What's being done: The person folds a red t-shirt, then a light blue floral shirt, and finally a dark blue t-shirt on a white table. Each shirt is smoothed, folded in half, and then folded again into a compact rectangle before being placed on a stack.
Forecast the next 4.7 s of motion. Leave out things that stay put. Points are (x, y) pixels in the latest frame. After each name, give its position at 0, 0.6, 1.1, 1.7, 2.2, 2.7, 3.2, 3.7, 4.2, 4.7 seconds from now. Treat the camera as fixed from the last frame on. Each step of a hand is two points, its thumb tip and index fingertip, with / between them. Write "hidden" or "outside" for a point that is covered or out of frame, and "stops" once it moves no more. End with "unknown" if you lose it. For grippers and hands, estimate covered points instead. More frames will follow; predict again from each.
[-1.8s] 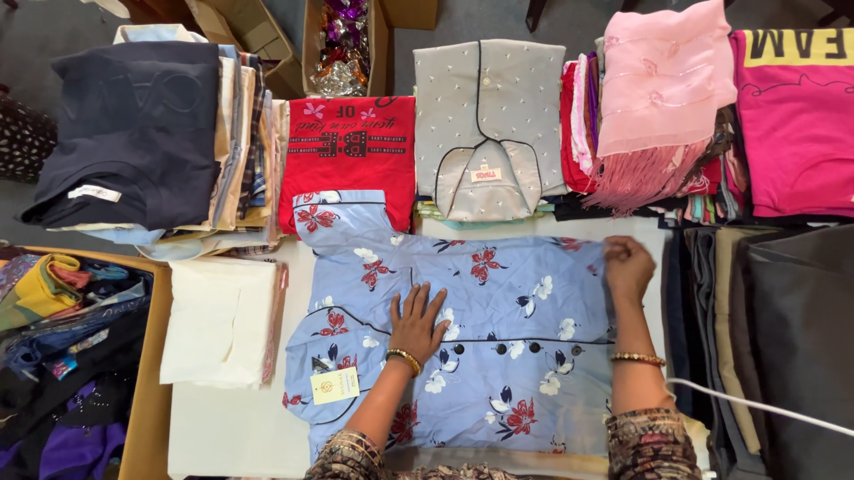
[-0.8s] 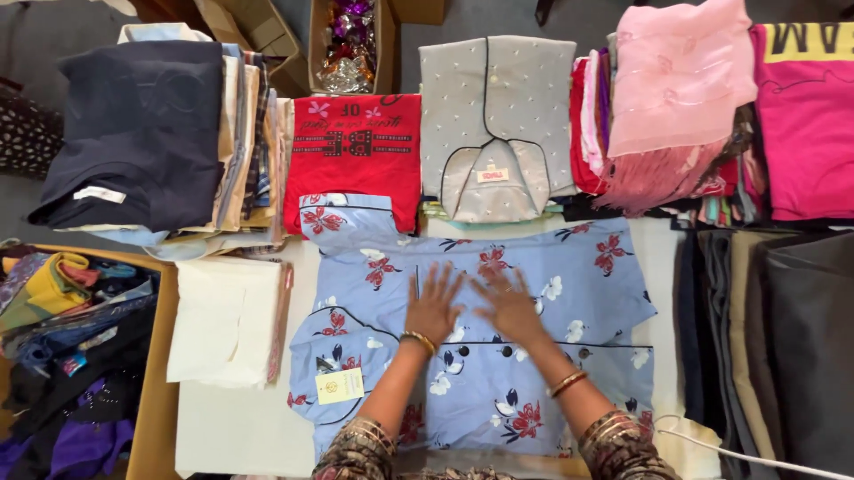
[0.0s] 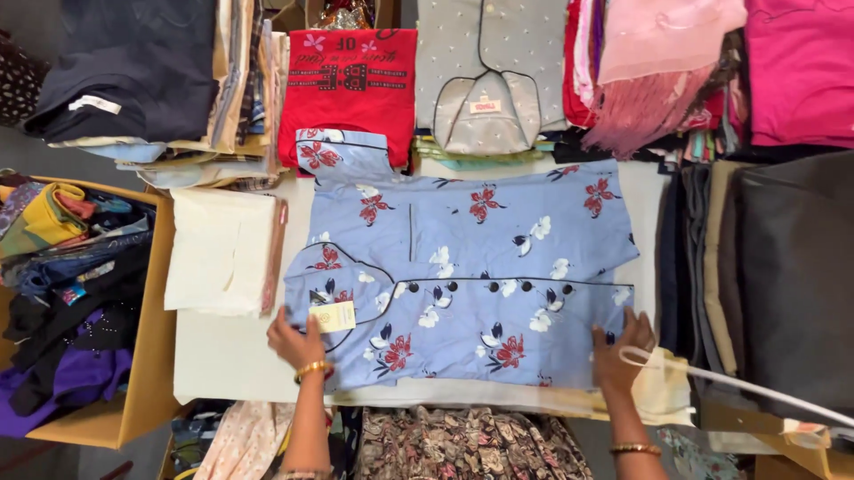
light blue floral shirt: (460, 273) (461, 285) (468, 282) (467, 284) (473, 284) (471, 285) (475, 289) (481, 294) (480, 288) (487, 290)
left hand: (312, 317)/(282, 307) (492, 345)/(501, 331) (576, 311)/(573, 302) (557, 320)/(558, 305) (559, 320)/(560, 305) (562, 321)/(565, 306) (563, 322)/(565, 307) (600, 321)/(599, 302) (548, 348)/(553, 319) (365, 352)/(335, 337)
right hand: (597, 327)/(630, 309) (625, 288)/(647, 257) (588, 326)/(588, 313) (633, 262)/(639, 256) (644, 270)/(665, 249) (638, 264)/(658, 236) (638, 251)/(646, 233) (653, 274)/(675, 247) (568, 328)/(576, 295) (617, 338)/(635, 313)

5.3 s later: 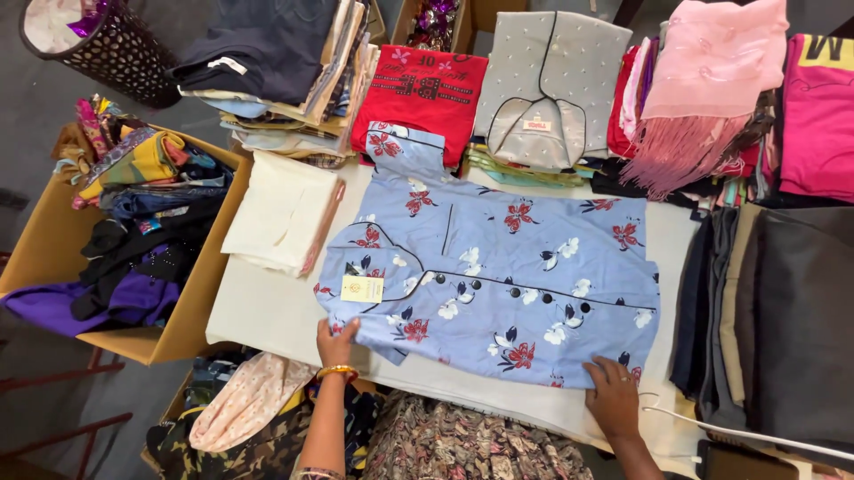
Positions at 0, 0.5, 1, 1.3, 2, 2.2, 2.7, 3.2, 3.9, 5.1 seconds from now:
light blue floral shirt: (494, 277) (488, 269) (488, 257) (488, 253) (476, 342) (487, 293) (483, 265) (492, 264) (491, 246) (489, 255)
left hand: (359, 321)/(347, 324) (366, 323)/(357, 312) (361, 270)/(343, 279) (348, 260)/(340, 255) (294, 243)/(298, 234) (356, 192)/(350, 185) (400, 207)/(396, 170) (413, 196)/(411, 191) (385, 151)/(384, 152) (357, 324)/(336, 303)
right hand: (596, 386)/(589, 364) (588, 364)/(592, 338) (612, 322)/(606, 302) (622, 315)/(616, 295) (646, 338)/(634, 332) (636, 273)/(630, 259) (612, 232)/(629, 217) (644, 207)/(647, 203) (671, 204)/(674, 197) (595, 353)/(588, 339)

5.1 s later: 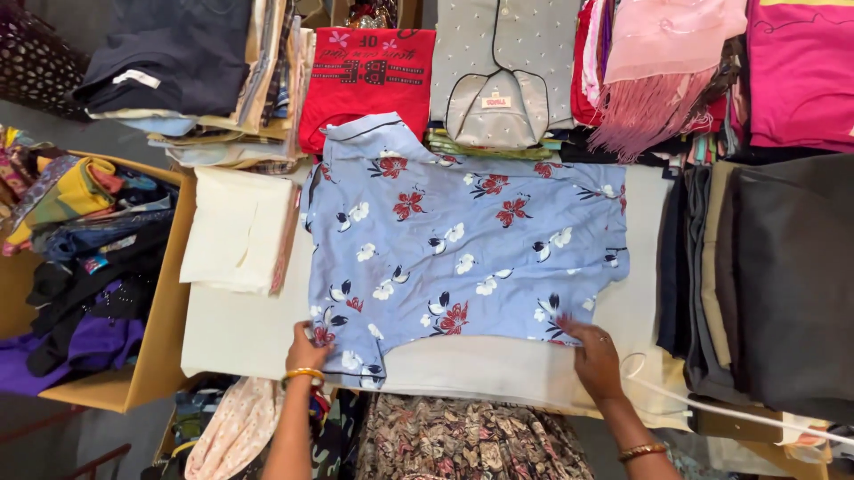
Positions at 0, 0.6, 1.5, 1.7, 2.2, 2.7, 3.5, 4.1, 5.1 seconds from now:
light blue floral shirt: (460, 253) (459, 263) (459, 229) (459, 231) (469, 240) (474, 239) (452, 269) (460, 268) (471, 267)
left hand: (334, 345)/(307, 325) (312, 366)/(306, 327) (327, 260)/(301, 250) (330, 262)/(312, 251) (333, 268)/(302, 261) (326, 284)/(300, 259) (335, 307)/(317, 286) (337, 337)/(331, 333) (371, 189)/(340, 174)
right hand: (580, 344)/(572, 332) (591, 368)/(586, 354) (588, 300)/(611, 267) (611, 282)/(629, 258) (553, 329)/(547, 297) (595, 308)/(591, 302) (595, 323)/(589, 303) (598, 367)/(585, 360) (619, 204)/(621, 200)

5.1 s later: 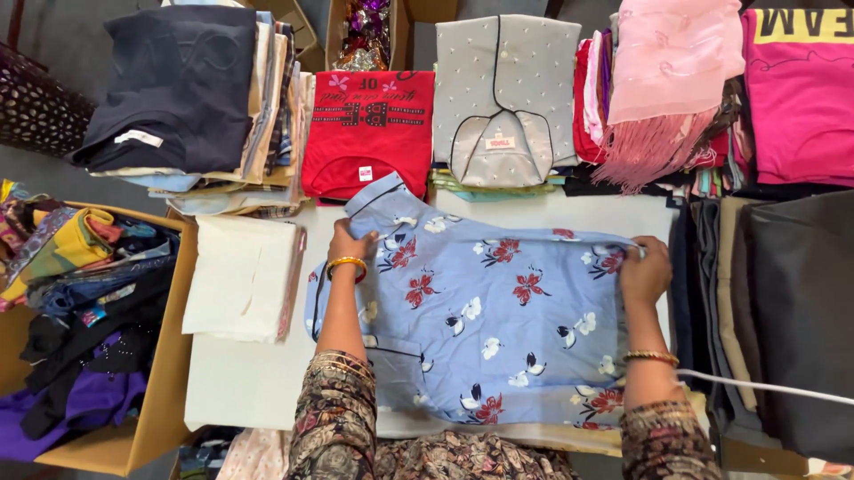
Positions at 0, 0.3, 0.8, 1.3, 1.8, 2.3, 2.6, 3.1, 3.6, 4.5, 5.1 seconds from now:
light blue floral shirt: (480, 313) (480, 307) (479, 287) (472, 296) (477, 305) (486, 311) (486, 312) (488, 314) (498, 309) (486, 308) (486, 289)
left hand: (376, 235)/(344, 219) (350, 204)/(346, 204) (347, 182)/(344, 184) (427, 299)/(422, 277) (552, 373)/(568, 346) (547, 378)/(562, 351) (547, 378)/(561, 352) (542, 388)/(555, 359) (426, 351)/(415, 325) (347, 342)/(351, 337) (349, 336)/(328, 312)
right hand: (629, 246)/(631, 242) (679, 242)/(673, 240) (631, 205)/(641, 201) (617, 314)/(642, 295) (614, 303)/(633, 296) (647, 317)/(668, 304) (651, 336)/(675, 323) (638, 312)/(663, 300) (622, 335)/(628, 319) (618, 412)/(616, 401) (621, 358)/(634, 352)

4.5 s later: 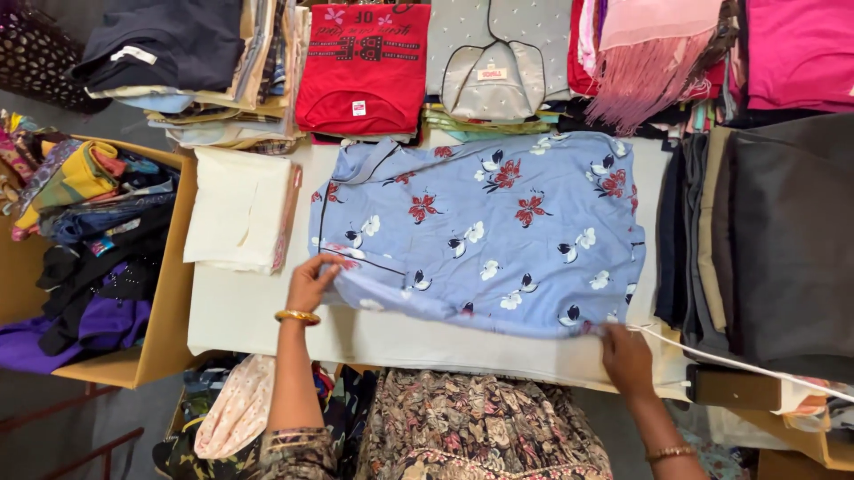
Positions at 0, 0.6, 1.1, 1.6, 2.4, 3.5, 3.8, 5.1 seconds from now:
light blue floral shirt: (475, 237) (478, 227) (487, 230) (481, 227) (491, 230) (492, 233) (493, 230) (483, 231)
left hand: (340, 269)/(344, 265) (345, 271)/(325, 249) (345, 270)/(325, 260) (338, 280)/(323, 262) (422, 281)/(419, 253) (359, 203)/(343, 202) (352, 215)/(345, 211) (397, 277)/(417, 247)
right hand: (601, 338)/(599, 328) (609, 295)/(622, 289) (602, 298)/(614, 292) (616, 284)/(624, 281) (542, 298)/(553, 272) (544, 277)/(551, 255) stops

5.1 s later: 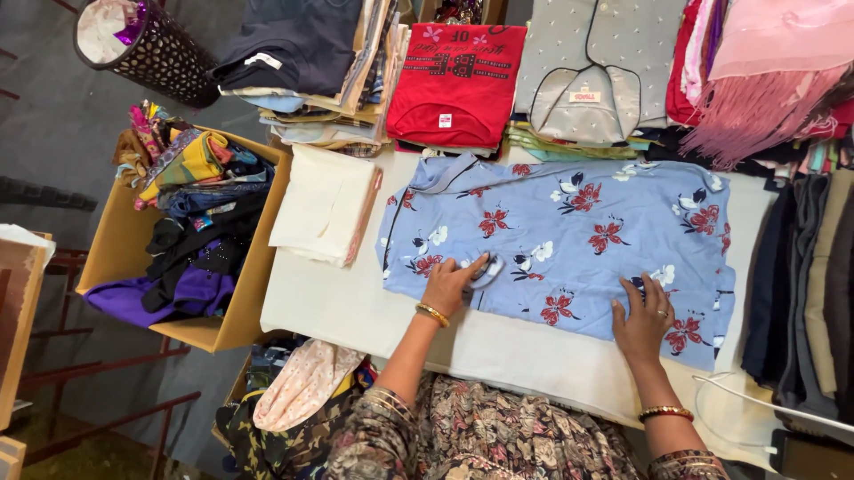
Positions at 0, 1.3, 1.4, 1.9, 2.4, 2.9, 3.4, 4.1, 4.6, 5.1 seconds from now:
light blue floral shirt: (554, 248) (562, 245) (563, 244) (554, 243) (546, 239) (550, 238) (548, 231) (553, 230) (548, 260) (557, 264)
left hand: (461, 283)/(486, 256) (415, 255)/(430, 239) (411, 245)/(426, 237) (436, 260)/(431, 233) (429, 258)/(426, 244) (481, 289)/(483, 259) (438, 224)/(429, 199) (423, 153)/(421, 149) (407, 229)/(407, 224) (413, 246)/(410, 245)
right hand: (614, 301)/(622, 280) (497, 290)/(489, 253) (497, 295)/(490, 260) (591, 282)/(583, 272) (682, 294)/(683, 283) (584, 313)/(596, 282) (676, 261)/(688, 248) (709, 193)/(722, 173) (710, 296)/(717, 279) (700, 316)/(698, 310)

